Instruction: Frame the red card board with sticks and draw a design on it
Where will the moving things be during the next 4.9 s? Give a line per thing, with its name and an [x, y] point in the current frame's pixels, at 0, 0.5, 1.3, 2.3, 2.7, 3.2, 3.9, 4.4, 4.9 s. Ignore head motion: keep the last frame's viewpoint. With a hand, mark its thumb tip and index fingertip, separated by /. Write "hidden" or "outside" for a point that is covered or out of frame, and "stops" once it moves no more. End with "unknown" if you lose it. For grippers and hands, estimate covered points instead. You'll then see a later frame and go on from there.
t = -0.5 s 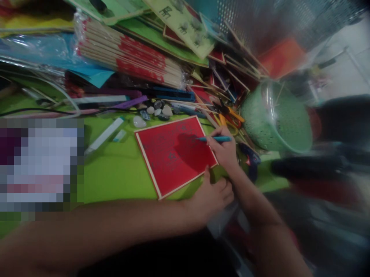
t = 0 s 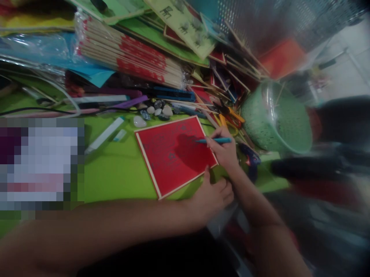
teal pen: [213, 141] [212, 143] [213, 141] [212, 141] [207, 142] [205, 143] [204, 144] [201, 145] [199, 146]
right hand: [207, 138]/[211, 141] [204, 140]/[209, 142] [207, 139]/[211, 142] [205, 140]/[208, 139] [199, 142]/[203, 143] [198, 142]/[202, 143] [197, 144]/[199, 145] [194, 146]/[197, 147] [191, 147]/[195, 145]

